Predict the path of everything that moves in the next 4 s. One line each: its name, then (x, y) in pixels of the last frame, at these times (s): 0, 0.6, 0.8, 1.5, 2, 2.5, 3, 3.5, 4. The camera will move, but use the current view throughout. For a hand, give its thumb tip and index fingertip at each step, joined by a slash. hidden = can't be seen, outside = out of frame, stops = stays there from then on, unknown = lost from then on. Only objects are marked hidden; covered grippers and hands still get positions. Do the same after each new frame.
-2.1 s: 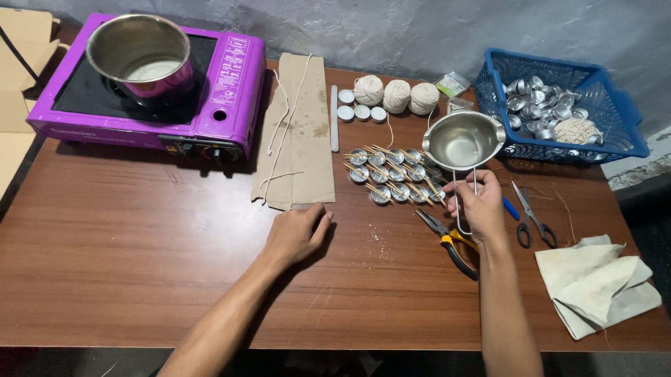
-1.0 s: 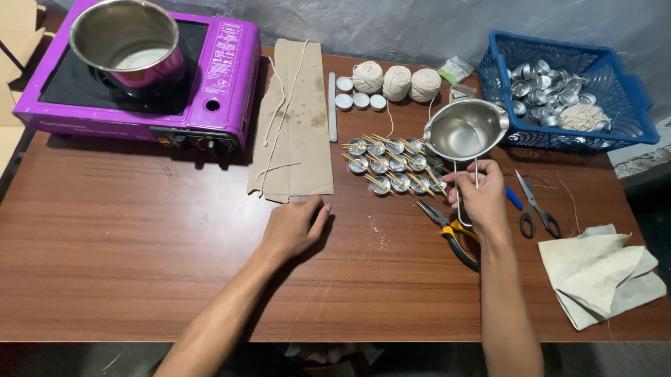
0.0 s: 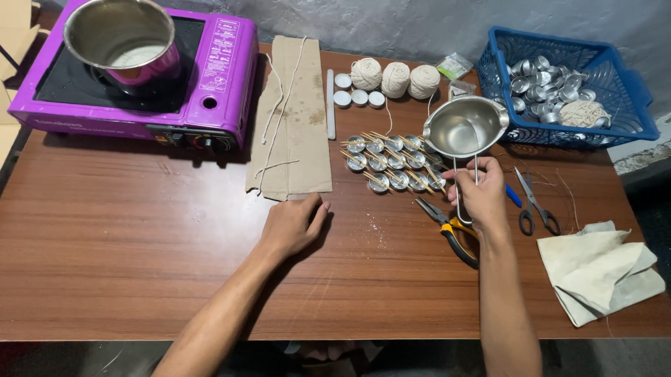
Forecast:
small steel pouring pot with wire handle: (465, 131) (465, 131) (465, 131) (459, 132) (448, 130) (447, 131) (449, 131) (448, 133) (458, 132)
left hand: (326, 206)/(317, 212) (326, 206)/(316, 212) (326, 207)/(315, 211) (325, 206)/(317, 209) (325, 206)/(317, 209) (326, 205)/(317, 209) (326, 205)/(318, 209) (325, 205)/(318, 207) (360, 129)/(369, 125)
right hand: (456, 174)/(468, 165) (456, 174)/(468, 165) (456, 174)/(467, 165) (453, 174)/(465, 165) (442, 175)/(453, 165) (441, 175)/(452, 165) (442, 176)/(454, 166) (445, 175)/(456, 166) (454, 174)/(465, 165)

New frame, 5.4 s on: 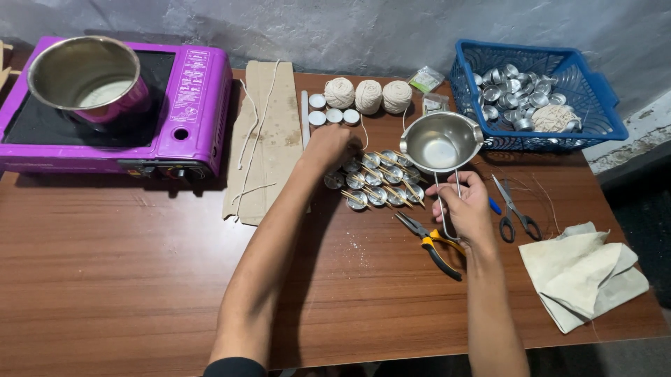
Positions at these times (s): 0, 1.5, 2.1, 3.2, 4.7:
small steel pouring pot with wire handle: (441, 146) (434, 143) (421, 140) (419, 143) (413, 143)
left hand: (350, 154)/(348, 147) (329, 182)/(331, 175) (334, 241)/(325, 241) stops
right hand: (438, 188)/(449, 178) (432, 184)/(443, 175) (424, 182)/(434, 171) (420, 187)/(431, 174) (418, 184)/(428, 174)

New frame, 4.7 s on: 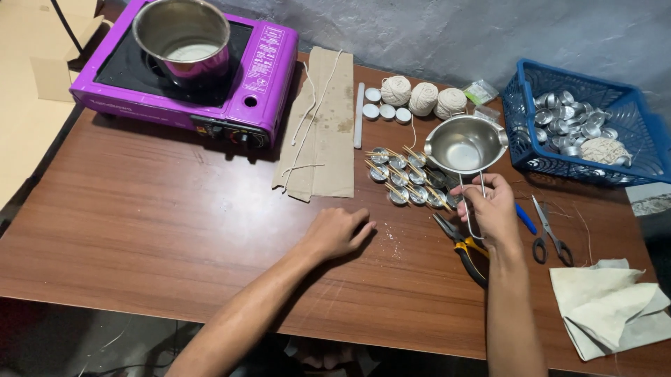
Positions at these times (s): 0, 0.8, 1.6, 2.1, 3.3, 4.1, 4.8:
small steel pouring pot with wire handle: (465, 149) (453, 144) (447, 146) (447, 146) (448, 146) (431, 136) (429, 138)
left hand: (372, 225)/(363, 224) (372, 226)/(365, 224) (372, 226)/(365, 223) (372, 226)/(365, 223) (374, 224)/(365, 224) (345, 184)/(335, 198) (345, 185)/(337, 199)
right hand: (463, 188)/(474, 181) (448, 188)/(459, 178) (443, 191)/(453, 180) (443, 191)/(454, 180) (444, 191)/(455, 181) (432, 180)/(443, 169) (429, 182)/(440, 170)

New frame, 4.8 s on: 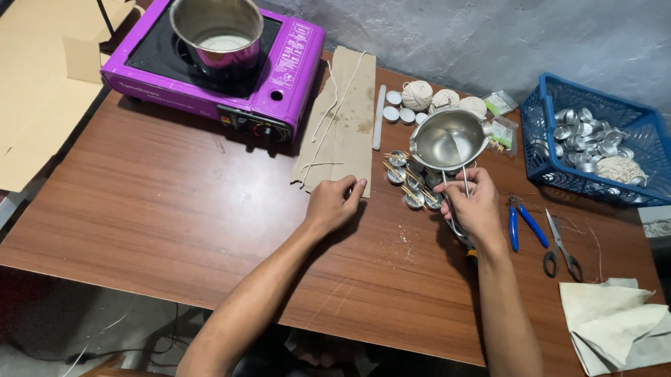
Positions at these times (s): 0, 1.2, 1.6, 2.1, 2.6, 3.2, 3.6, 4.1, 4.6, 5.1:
small steel pouring pot with wire handle: (450, 143) (449, 143) (450, 149) (455, 158) stops
right hand: (446, 187)/(458, 176) (446, 187)/(457, 178) (449, 190)/(459, 180) (453, 204)/(463, 193) (450, 208)/(461, 197) stops

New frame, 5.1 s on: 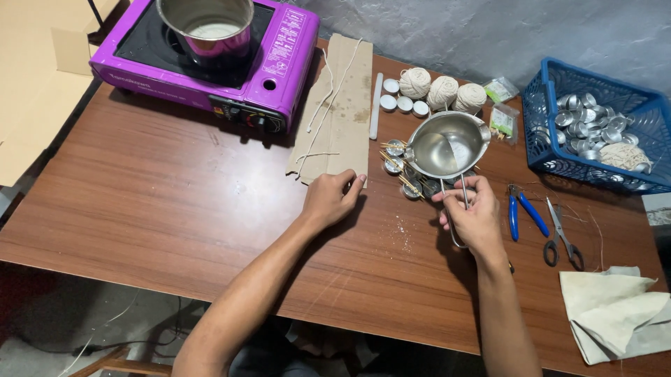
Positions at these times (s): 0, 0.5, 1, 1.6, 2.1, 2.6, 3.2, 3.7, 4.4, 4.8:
small steel pouring pot with wire handle: (448, 149) (447, 150) (466, 145) (469, 150) (467, 157) stops
right hand: (447, 197)/(456, 186) (446, 196)/(456, 184) (462, 192)/(475, 183) (467, 198)/(477, 188) (464, 204)/(474, 194) (460, 208)/(471, 197) stops

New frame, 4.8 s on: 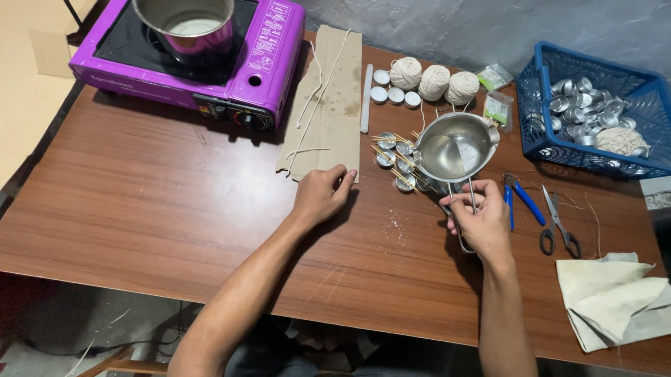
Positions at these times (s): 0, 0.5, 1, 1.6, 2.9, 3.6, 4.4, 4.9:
small steel pouring pot with wire handle: (456, 151) (459, 151) (485, 148) (477, 153) (475, 155) (476, 154) (477, 154) (498, 155)
right hand: (454, 201)/(463, 190) (459, 200)/(469, 188) (480, 196)/(493, 185) (471, 202)/(482, 191) (467, 204)/(479, 193) (469, 203)/(480, 192) (468, 203)/(480, 192) (489, 202)/(501, 193)

